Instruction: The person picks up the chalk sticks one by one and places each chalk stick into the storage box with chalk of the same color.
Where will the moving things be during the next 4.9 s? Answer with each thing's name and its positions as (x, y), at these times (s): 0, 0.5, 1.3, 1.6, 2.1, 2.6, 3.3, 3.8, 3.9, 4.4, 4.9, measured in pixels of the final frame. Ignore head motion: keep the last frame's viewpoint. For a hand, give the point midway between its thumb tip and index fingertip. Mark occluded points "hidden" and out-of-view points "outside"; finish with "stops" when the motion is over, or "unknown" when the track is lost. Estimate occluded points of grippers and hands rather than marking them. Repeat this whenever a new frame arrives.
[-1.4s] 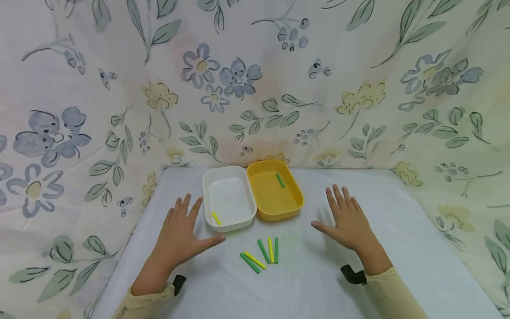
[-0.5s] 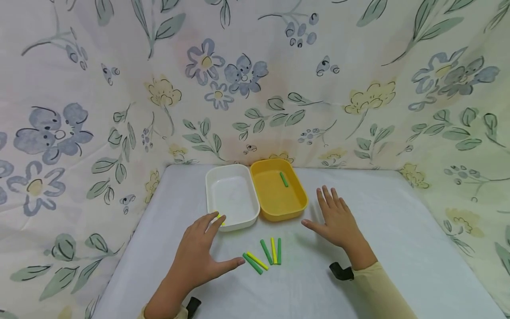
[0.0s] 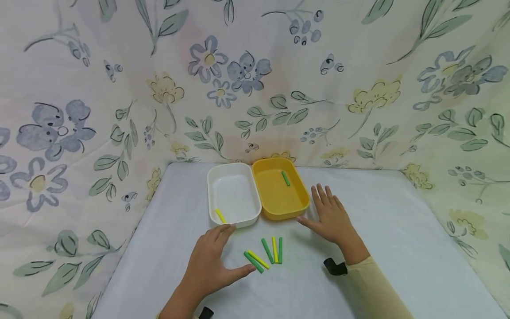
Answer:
green chalk stick: (253, 262) (253, 262) (253, 262) (253, 262) (253, 262) (255, 261) (255, 255) (256, 246) (255, 244) (259, 234) (265, 227)
left hand: (245, 249) (247, 253) (254, 262) (253, 266) (253, 268) (254, 266) (254, 256) (255, 247) (256, 246) (260, 236) (266, 227)

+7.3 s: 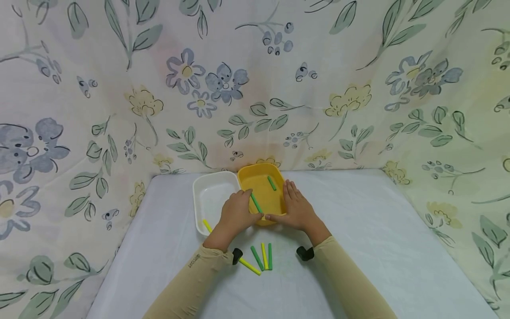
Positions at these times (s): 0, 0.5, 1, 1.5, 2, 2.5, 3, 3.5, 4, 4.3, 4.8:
green chalk stick: (257, 203) (280, 199) stops
left hand: (257, 203) (256, 204) (252, 206) (255, 214) (260, 228) (262, 238) (261, 247) (260, 254) (260, 259) stops

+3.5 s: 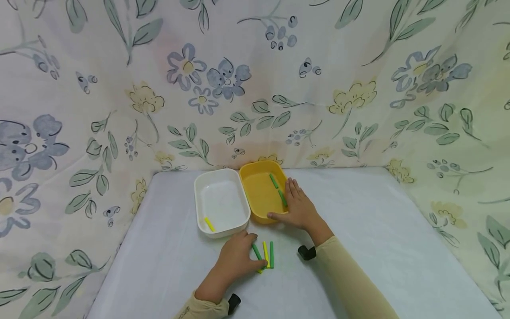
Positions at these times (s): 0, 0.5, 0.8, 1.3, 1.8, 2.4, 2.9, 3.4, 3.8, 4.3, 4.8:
green chalk stick: (257, 253) (257, 253) (259, 257) (258, 256) (260, 251) (264, 244) (260, 235) (258, 229) (256, 225) (251, 213) (253, 208)
left hand: (262, 253) (262, 258) (261, 260) (261, 259) (264, 252) (268, 245) (263, 236) (260, 230) (259, 226) (252, 213) (254, 208)

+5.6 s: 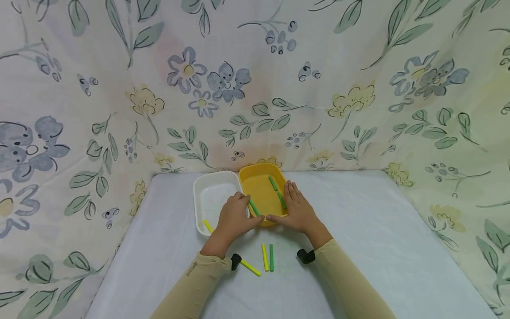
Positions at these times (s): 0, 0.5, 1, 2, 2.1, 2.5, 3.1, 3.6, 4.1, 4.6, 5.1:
green chalk stick: (254, 207) (281, 202) stops
left hand: (256, 207) (255, 209) (255, 214) (271, 245) (272, 248) (272, 254) (274, 260) stops

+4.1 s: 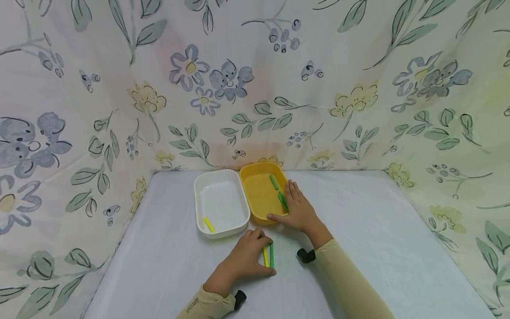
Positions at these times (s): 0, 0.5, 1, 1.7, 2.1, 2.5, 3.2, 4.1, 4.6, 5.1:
green chalk stick: (272, 256) (271, 257) (271, 256) (273, 250) (272, 247) (273, 245) (274, 242) (273, 238) (270, 234) (267, 229)
left hand: (274, 259) (274, 260) (274, 259) (275, 253) (275, 250) (275, 248) (278, 244) (276, 240) (273, 236) (270, 232)

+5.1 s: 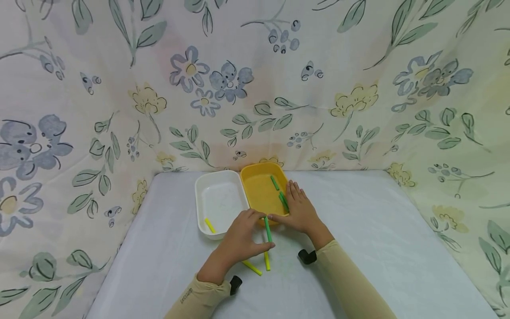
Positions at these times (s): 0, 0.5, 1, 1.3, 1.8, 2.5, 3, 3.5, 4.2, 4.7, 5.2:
green chalk stick: (268, 229) (261, 222) (261, 218) (259, 213) (259, 209) (280, 204) stops
left hand: (270, 233) (263, 224) (262, 220) (261, 215) (260, 209) (258, 212) (244, 212) (234, 216) (221, 216) (216, 215) unknown

